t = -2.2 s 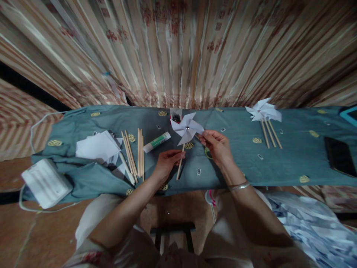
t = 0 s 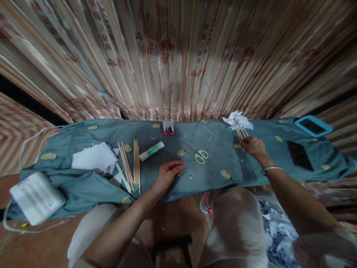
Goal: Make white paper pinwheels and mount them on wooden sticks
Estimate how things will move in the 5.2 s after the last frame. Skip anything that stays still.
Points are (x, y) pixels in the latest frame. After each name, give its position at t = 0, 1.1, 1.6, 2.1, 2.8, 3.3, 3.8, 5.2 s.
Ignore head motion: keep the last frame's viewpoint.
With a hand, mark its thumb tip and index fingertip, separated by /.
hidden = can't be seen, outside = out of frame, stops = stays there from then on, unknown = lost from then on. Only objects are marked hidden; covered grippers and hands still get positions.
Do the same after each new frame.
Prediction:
white paper square: hidden hidden hidden hidden hidden (101, 160) (123, 153) (180, 177)
right hand: (240, 143)/(242, 143) (226, 146)/(228, 148) (196, 156)/(196, 152) (194, 155)/(193, 150) (192, 153)/(191, 149) (191, 153)/(190, 150) (191, 153)/(189, 149) (173, 159)/(177, 156)

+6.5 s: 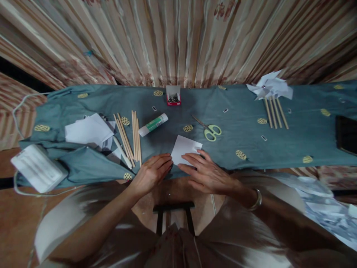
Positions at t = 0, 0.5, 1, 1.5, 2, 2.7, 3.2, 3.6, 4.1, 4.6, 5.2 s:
left hand: (170, 167)/(174, 164) (168, 168)/(174, 164) (169, 168)/(175, 163) (171, 169)/(178, 164) (173, 169)/(177, 166) (168, 169)/(172, 166) (167, 169)/(175, 163) (168, 169)/(172, 166) (176, 160)/(180, 151) (175, 158)/(180, 148) (174, 157)/(179, 150)
right hand: (189, 178)/(180, 166) (182, 175)/(177, 169) (196, 177)/(191, 169) (195, 169)/(188, 170) (191, 163)/(188, 164) (191, 163)/(188, 165) (190, 163)/(188, 166) (190, 162)/(188, 165) (188, 153)/(187, 153) (188, 146)/(187, 148) (185, 141)/(184, 142)

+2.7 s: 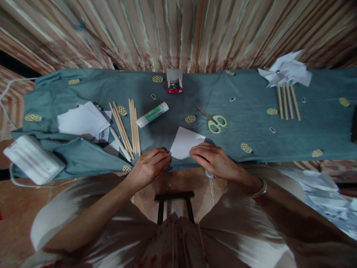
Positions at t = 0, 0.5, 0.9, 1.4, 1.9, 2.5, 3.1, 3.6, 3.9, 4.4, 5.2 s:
white paper square: (186, 144) (186, 144) (186, 143) (184, 139) (184, 138) (182, 138) (183, 137) stops
left hand: (168, 163)/(173, 159) (167, 162)/(175, 156) (168, 162)/(172, 159) (176, 153)/(181, 144) (175, 150)/(181, 140) (174, 149)/(180, 142) (176, 149)/(181, 143) (178, 149)/(181, 143) (178, 148)/(181, 142) (183, 155)/(189, 141) (187, 165)/(188, 142)
right hand: (193, 156)/(189, 159) (191, 157)/(189, 159) (192, 155)/(189, 158) (190, 146)/(189, 146) (189, 138)/(188, 140) (186, 132)/(185, 134) (185, 131)/(186, 134) (185, 131)/(186, 134) (185, 131)/(186, 134) (185, 130)/(187, 134) (189, 140)/(188, 130)

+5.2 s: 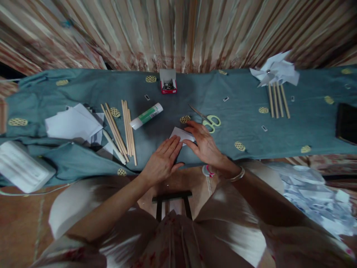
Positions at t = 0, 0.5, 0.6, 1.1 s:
left hand: (183, 166)/(183, 143) (167, 171)/(169, 152) (166, 170)/(168, 152) (175, 153)/(175, 136)
right hand: (184, 140)/(183, 131) (196, 138)/(189, 132) (199, 138)/(190, 133) (194, 134)/(186, 131)

